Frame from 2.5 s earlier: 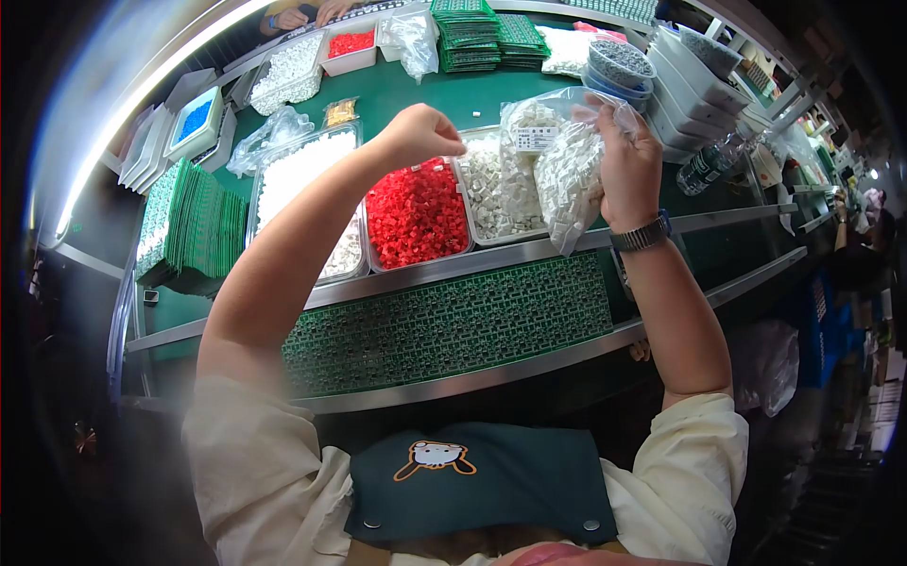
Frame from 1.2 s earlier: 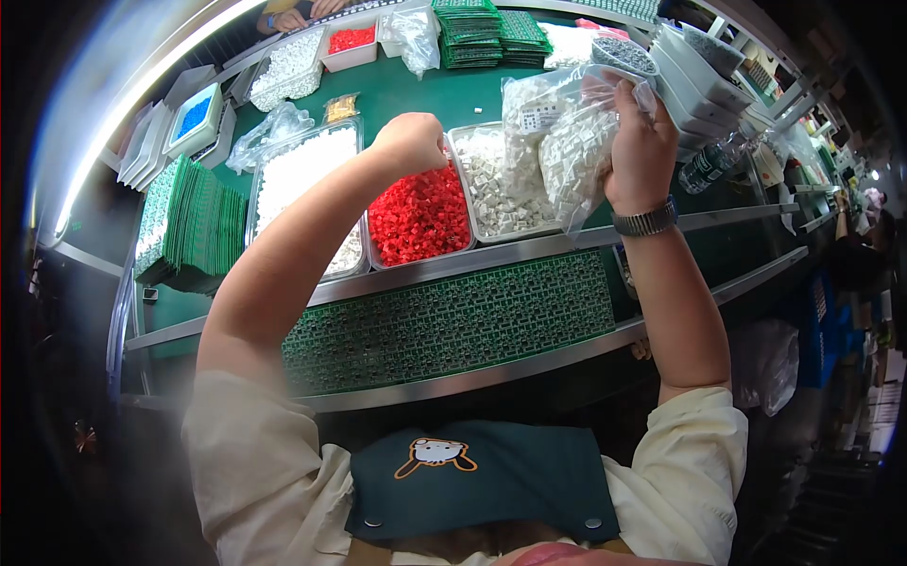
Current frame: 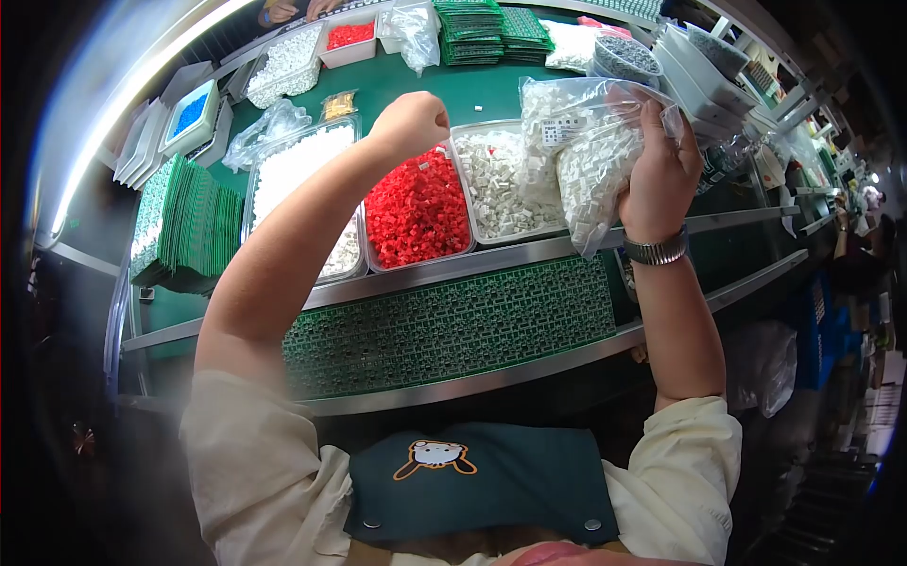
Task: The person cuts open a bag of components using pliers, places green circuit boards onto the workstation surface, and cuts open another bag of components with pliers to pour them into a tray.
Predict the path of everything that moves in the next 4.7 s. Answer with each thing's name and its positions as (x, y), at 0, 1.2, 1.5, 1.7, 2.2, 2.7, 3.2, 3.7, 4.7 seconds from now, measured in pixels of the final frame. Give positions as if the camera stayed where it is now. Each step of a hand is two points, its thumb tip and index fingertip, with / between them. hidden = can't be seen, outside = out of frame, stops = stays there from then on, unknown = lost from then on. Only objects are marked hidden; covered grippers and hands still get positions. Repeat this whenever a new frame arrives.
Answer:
clear plastic bag of white components: (584, 156) (584, 161) (585, 161) (587, 163) (584, 160) (588, 158) (591, 140) (581, 148) (598, 138)
left hand: (448, 131)/(444, 123) (490, 150)/(488, 144) (491, 151)/(487, 146) (488, 132)/(483, 127) (429, 137)/(429, 130) (436, 147)/(436, 141) (420, 159)/(427, 151) (419, 163)/(422, 155) (484, 158)/(500, 148)
right hand: (653, 106)/(647, 90) (650, 110)/(643, 95) (651, 111)/(643, 97) (654, 115)/(645, 100) (651, 110)/(640, 94) (655, 110)/(647, 96) (664, 98)/(659, 81) (651, 99)/(647, 83) (675, 100)/(671, 84)

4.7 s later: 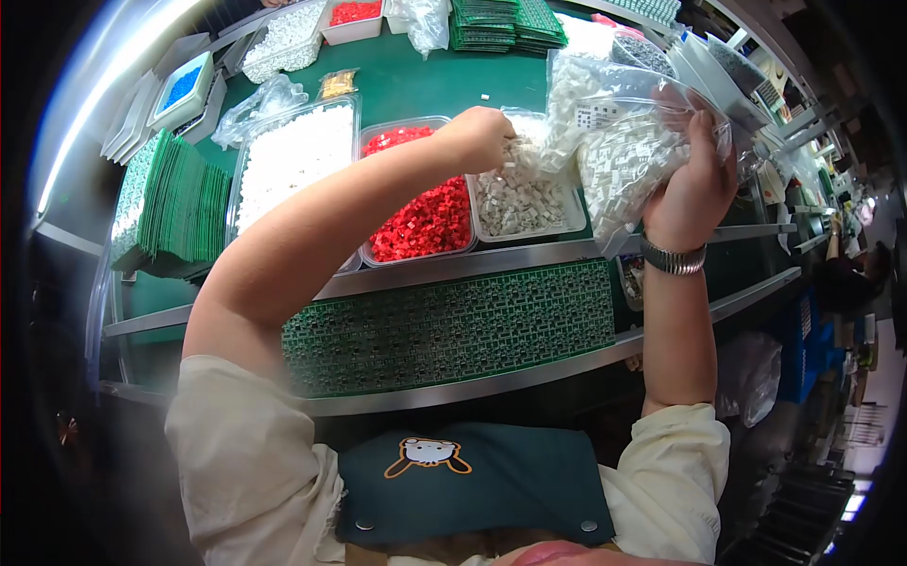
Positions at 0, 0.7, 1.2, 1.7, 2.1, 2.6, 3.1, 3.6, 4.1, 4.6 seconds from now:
clear plastic bag of white components: (621, 144) (629, 177) (627, 175) (620, 163) (603, 123) (591, 110) (593, 110) (603, 128) (608, 141) (623, 145)
left hand: (492, 151)/(509, 141) (539, 141)/(544, 115) (572, 163)/(554, 159) (565, 134)/(559, 138) (541, 91)/(547, 100) (522, 83)/(523, 93) (542, 102)/(544, 104) (549, 92)/(546, 105) (571, 82)/(564, 94) (569, 126)/(560, 138)
right hand: (707, 116)/(703, 99) (713, 148)/(696, 126) (692, 163)/(680, 146) (687, 151)/(670, 135) (678, 115)/(660, 95) (670, 100)/(656, 82) (674, 101)/(659, 82) (671, 123)/(659, 107) (650, 148)/(633, 130) (693, 127)/(677, 113)

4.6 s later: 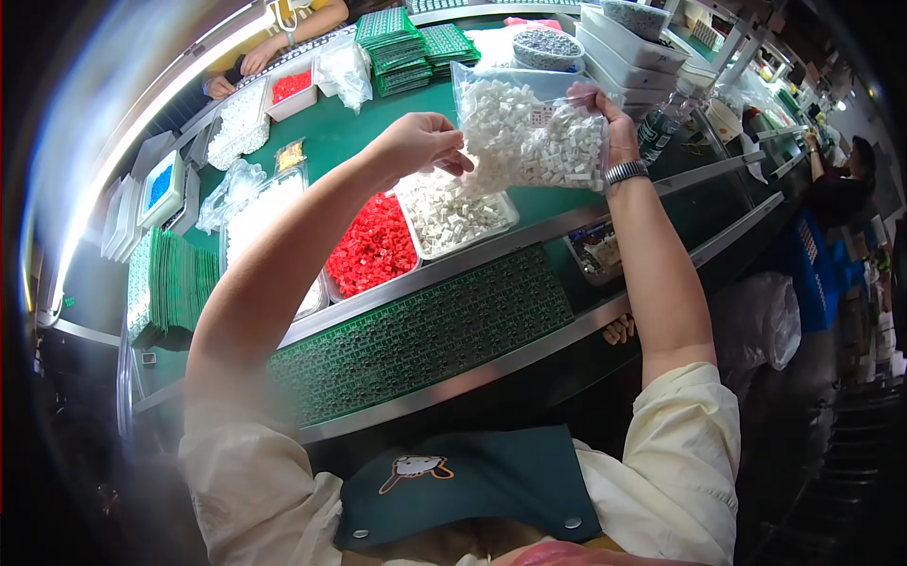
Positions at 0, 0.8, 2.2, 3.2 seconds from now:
left hand: (463, 136)/(462, 149) (462, 154)/(458, 164) (479, 104)/(480, 115) (384, 179)/(379, 178)
right hand: (598, 91)/(577, 84) (600, 79)/(580, 77) (577, 108)/(562, 109) (568, 85)/(568, 80)

